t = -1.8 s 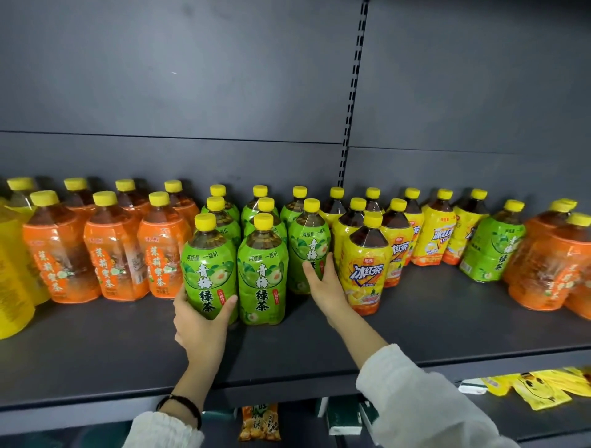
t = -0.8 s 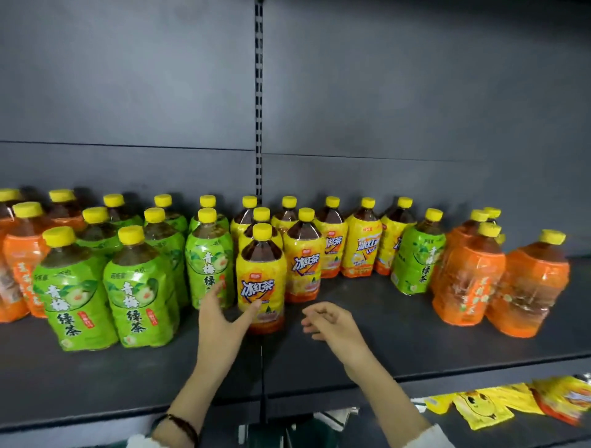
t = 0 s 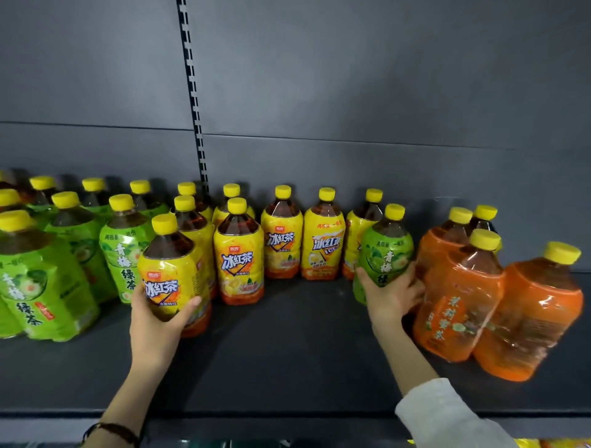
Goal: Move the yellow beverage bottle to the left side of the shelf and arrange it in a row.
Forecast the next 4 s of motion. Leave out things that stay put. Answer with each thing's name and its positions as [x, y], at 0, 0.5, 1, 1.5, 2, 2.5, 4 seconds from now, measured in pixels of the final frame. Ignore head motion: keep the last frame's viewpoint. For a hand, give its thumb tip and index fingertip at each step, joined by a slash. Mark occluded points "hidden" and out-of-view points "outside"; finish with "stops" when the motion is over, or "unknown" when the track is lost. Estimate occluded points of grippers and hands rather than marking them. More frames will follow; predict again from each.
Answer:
green plum tea bottle: [384, 257] [334, 277] [201, 317] [96, 328] [88, 303] [102, 279] [102, 279]
left hand: [198, 300]/[155, 277] [203, 298]/[156, 275] [175, 344]/[153, 285] [93, 370]/[78, 305] [101, 349]/[56, 298] [104, 317]/[77, 298] [126, 342]/[118, 339]
right hand: [358, 268]/[413, 262] [308, 295]/[357, 266] [180, 353]/[224, 289] [92, 363]/[130, 296] [145, 303]/[191, 263] [154, 304]/[195, 265] [203, 333]/[201, 330]

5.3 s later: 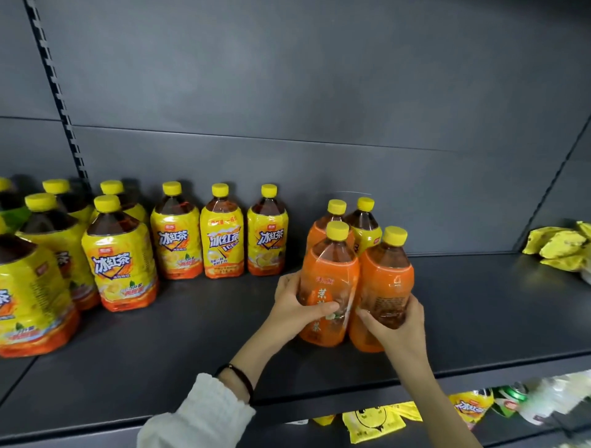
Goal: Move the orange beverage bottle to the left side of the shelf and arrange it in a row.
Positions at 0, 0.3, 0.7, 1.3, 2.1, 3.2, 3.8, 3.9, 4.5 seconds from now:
orange jasmine tea bottle: [328, 286] [286, 297] [162, 321] outside outside outside outside stops
orange jasmine tea bottle: [382, 292] [344, 297] [247, 310] outside outside outside outside stops
left hand: [341, 305]/[312, 266] [298, 322]/[272, 279] [203, 344]/[168, 299] outside outside outside outside outside outside
right hand: [357, 311]/[394, 283] [328, 326]/[366, 280] [241, 345]/[273, 290] outside/[49, 316] outside outside outside outside outside/[6, 355]

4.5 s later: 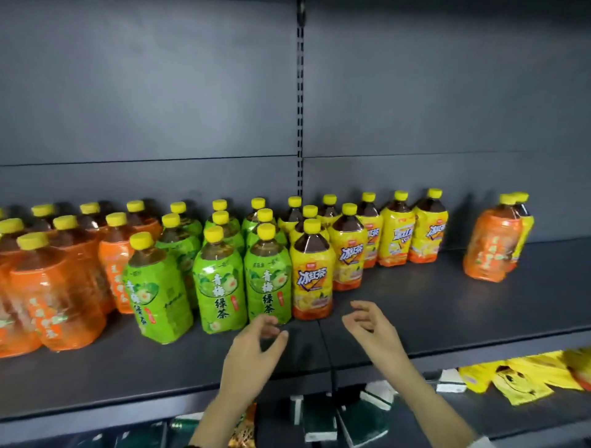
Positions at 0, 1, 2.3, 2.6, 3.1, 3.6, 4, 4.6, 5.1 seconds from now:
orange jasmine tea bottle: [492, 240] [495, 239] [360, 288] [333, 296] [217, 318] [119, 319] [91, 304] [113, 297] [116, 287]
left hand: [287, 331]/[280, 325] [521, 246]/[478, 226] [379, 308]/[345, 280] [354, 319]/[318, 293] [238, 341]/[200, 318] [129, 339]/[111, 342] [110, 316]/[86, 322] [124, 309]/[103, 309] [115, 300]/[86, 299]
right hand: [343, 318]/[348, 306] [521, 249]/[527, 235] [373, 304]/[369, 277] [350, 311]/[339, 286] [305, 294]/[334, 269] stops

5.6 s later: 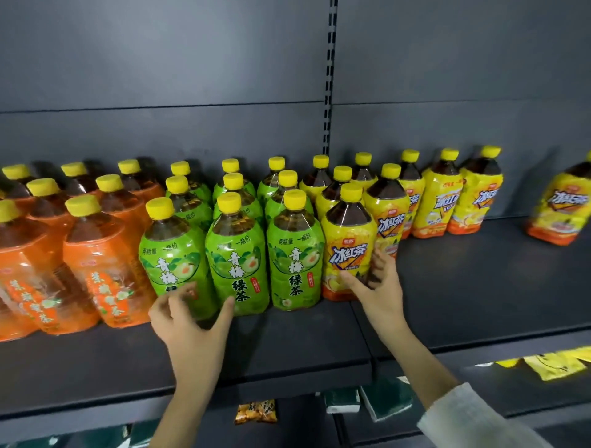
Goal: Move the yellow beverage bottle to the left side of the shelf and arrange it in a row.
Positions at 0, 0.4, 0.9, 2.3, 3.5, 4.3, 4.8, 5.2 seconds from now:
yellow iced tea bottle: [565, 203] [565, 203] [565, 203] [472, 241] [411, 240] [407, 240] [398, 241] [398, 241]
yellow iced tea bottle: [477, 192] [477, 192] [477, 192] [487, 192] [443, 217] [451, 209] stops
left hand: [232, 299]/[201, 284] [264, 290]/[238, 283] [489, 278]/[463, 261] [508, 265]/[464, 228] [430, 255]/[340, 250] [363, 268]/[308, 263] [377, 266]/[284, 271] [384, 269]/[282, 272]
right hand: [342, 273]/[370, 247] [378, 269]/[379, 266] [537, 254]/[539, 238] [504, 204]/[503, 187] [447, 217]/[446, 204] [415, 261]/[420, 229] [461, 211]/[459, 213] [439, 196]/[450, 191]

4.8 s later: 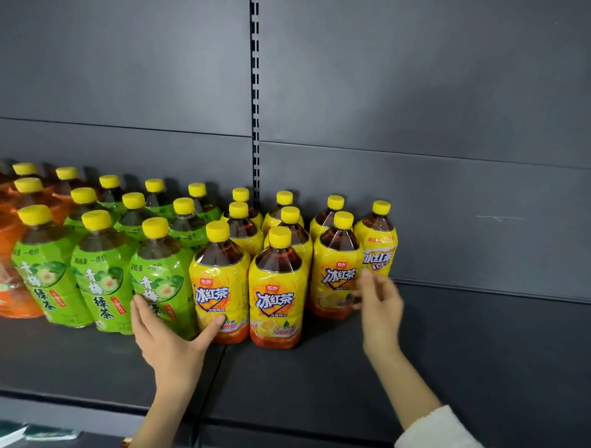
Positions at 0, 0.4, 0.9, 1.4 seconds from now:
yellow iced tea bottle with ICE label: [377, 248] [375, 250] [383, 265] [359, 306]
right hand: [361, 271]/[362, 273] [364, 250]/[389, 246] [380, 270]/[399, 256] [360, 319]/[372, 294]

